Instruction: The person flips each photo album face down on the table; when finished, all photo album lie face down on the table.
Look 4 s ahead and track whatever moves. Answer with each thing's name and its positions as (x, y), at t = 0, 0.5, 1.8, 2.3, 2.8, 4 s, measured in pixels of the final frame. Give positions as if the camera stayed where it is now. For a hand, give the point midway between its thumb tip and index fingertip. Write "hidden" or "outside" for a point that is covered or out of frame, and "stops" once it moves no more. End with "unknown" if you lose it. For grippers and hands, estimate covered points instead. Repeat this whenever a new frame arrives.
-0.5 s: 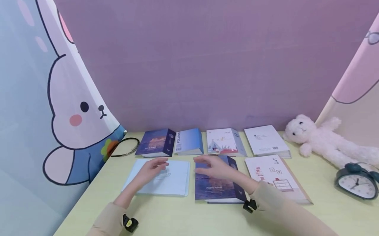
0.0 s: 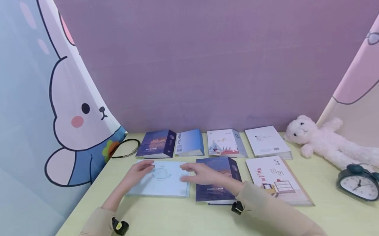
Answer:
light blue photo album with whale drawing: (158, 179) (158, 179) (156, 172) (159, 168) (169, 167) (174, 162)
left hand: (152, 164) (139, 168) (131, 153) (139, 146) (152, 149) (176, 166)
right hand: (179, 173) (175, 182) (169, 188) (164, 176) (161, 151) (184, 148)

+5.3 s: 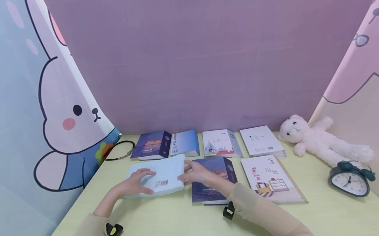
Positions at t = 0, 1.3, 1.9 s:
left hand: (153, 184) (143, 188) (144, 187)
right hand: (180, 170) (177, 186) (176, 185)

